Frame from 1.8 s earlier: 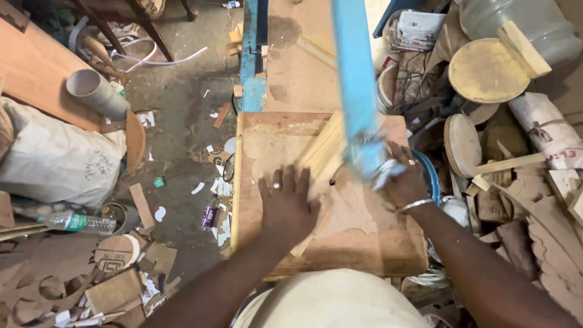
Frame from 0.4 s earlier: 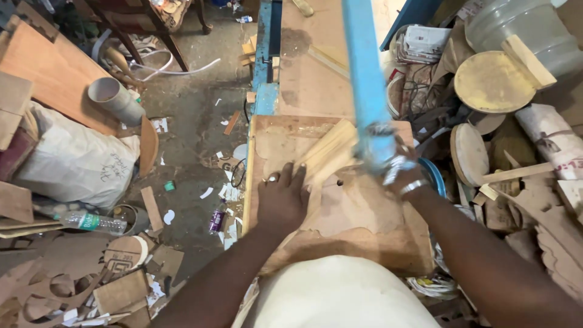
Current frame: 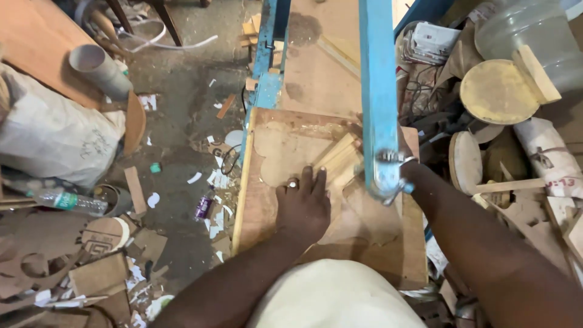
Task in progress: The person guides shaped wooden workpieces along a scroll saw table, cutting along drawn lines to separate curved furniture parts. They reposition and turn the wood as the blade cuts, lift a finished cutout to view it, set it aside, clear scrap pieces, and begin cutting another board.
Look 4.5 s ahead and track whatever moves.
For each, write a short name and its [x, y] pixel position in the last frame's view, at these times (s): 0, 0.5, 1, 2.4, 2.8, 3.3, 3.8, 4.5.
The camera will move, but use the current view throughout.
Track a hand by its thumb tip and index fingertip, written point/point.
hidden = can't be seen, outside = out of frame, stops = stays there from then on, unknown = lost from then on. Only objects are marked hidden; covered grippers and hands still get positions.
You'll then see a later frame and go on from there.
curved wooden cutout with tenons: [323, 178] [327, 172] [329, 169] [308, 166] [298, 170] [271, 182] [241, 211] outside
left hand: [325, 196]/[320, 169] [327, 190]/[322, 163] [329, 194]/[322, 166] [319, 184]/[298, 153] [305, 188]/[285, 159] [261, 187]/[252, 186] [227, 261]/[247, 225] outside
right hand: [369, 158]/[370, 144] [356, 158]/[352, 137] [357, 155]/[349, 128] [442, 276]/[454, 257] outside/[429, 316] outside/[412, 327] outside/[417, 315] outside

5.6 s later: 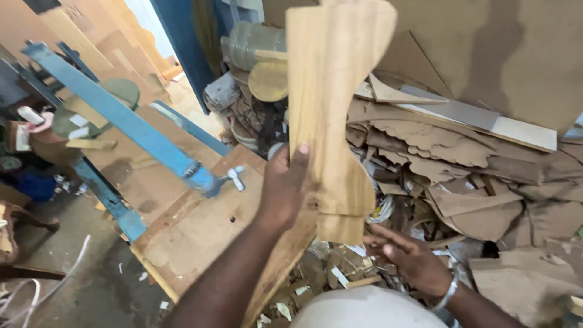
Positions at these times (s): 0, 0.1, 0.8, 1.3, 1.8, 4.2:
curved wooden cutout with tenons: [330, 114] [315, 111] [333, 142] [357, 187] [351, 198] outside
left hand: [306, 146]/[318, 152] [308, 149]/[314, 147] [361, 177]/[360, 161] [346, 219]/[350, 188] [355, 252]/[353, 209] outside
right hand: [383, 247]/[373, 226] [386, 247]/[377, 227] [463, 169]/[422, 158] [569, 148]/[507, 121] [542, 143]/[479, 130] unknown

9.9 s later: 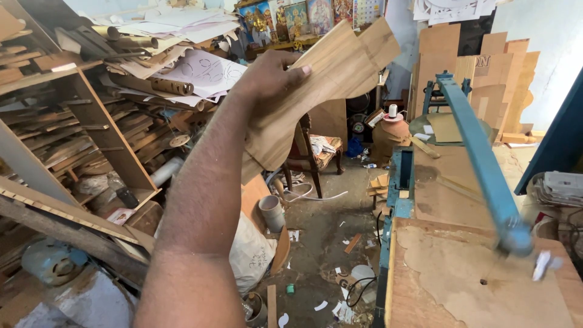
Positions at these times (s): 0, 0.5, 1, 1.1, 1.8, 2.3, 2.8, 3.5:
curved wooden cutout with tenons: [305, 91] [318, 92] [346, 116] [365, 137] outside hidden hidden hidden
left hand: [311, 69]/[309, 63] [315, 74]/[313, 65] [340, 99]/[339, 102] [355, 116]/[358, 125] outside outside outside outside

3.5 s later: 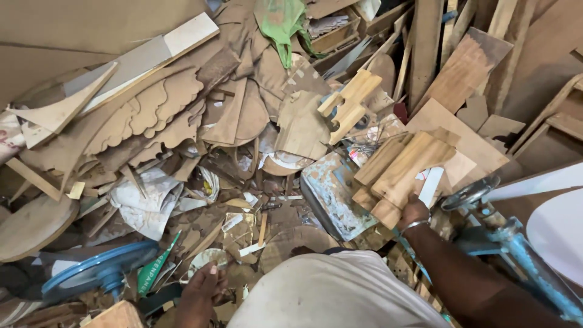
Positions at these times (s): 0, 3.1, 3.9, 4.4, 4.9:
curved wooden cutout with tenons: [410, 173] [365, 156] [365, 156] hidden hidden
rectangular wooden board with tenons: hidden outside [361, 206] [206, 254] outside
left hand: [214, 269]/[221, 267] [195, 229]/[199, 235] [215, 245]/[217, 234] outside outside
right hand: [410, 192]/[405, 194] outside [383, 199]/[390, 184] [257, 148]/[258, 167] [185, 278]/[197, 288]

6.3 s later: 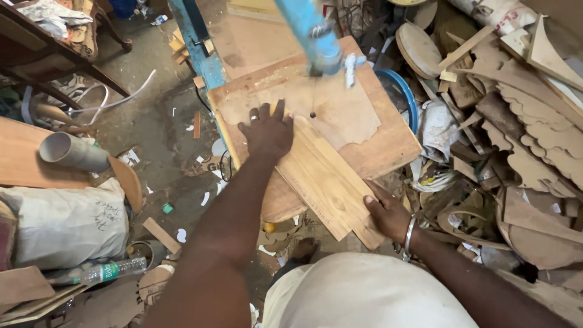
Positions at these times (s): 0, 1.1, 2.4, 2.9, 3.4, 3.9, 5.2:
rectangular wooden board with tenons: [322, 180] [320, 176] [318, 175] [317, 170] [321, 172] [320, 171] [323, 167]
left hand: [291, 117]/[280, 100] [301, 107]/[296, 94] [303, 101]/[301, 87] [303, 101]/[300, 87] [301, 100]/[297, 87] stops
right hand: [365, 197]/[360, 181] [361, 203]/[359, 186] [357, 200]/[356, 186] [360, 199]/[359, 184] [363, 195]/[362, 181] [363, 193]/[361, 180] [367, 185]/[371, 172]

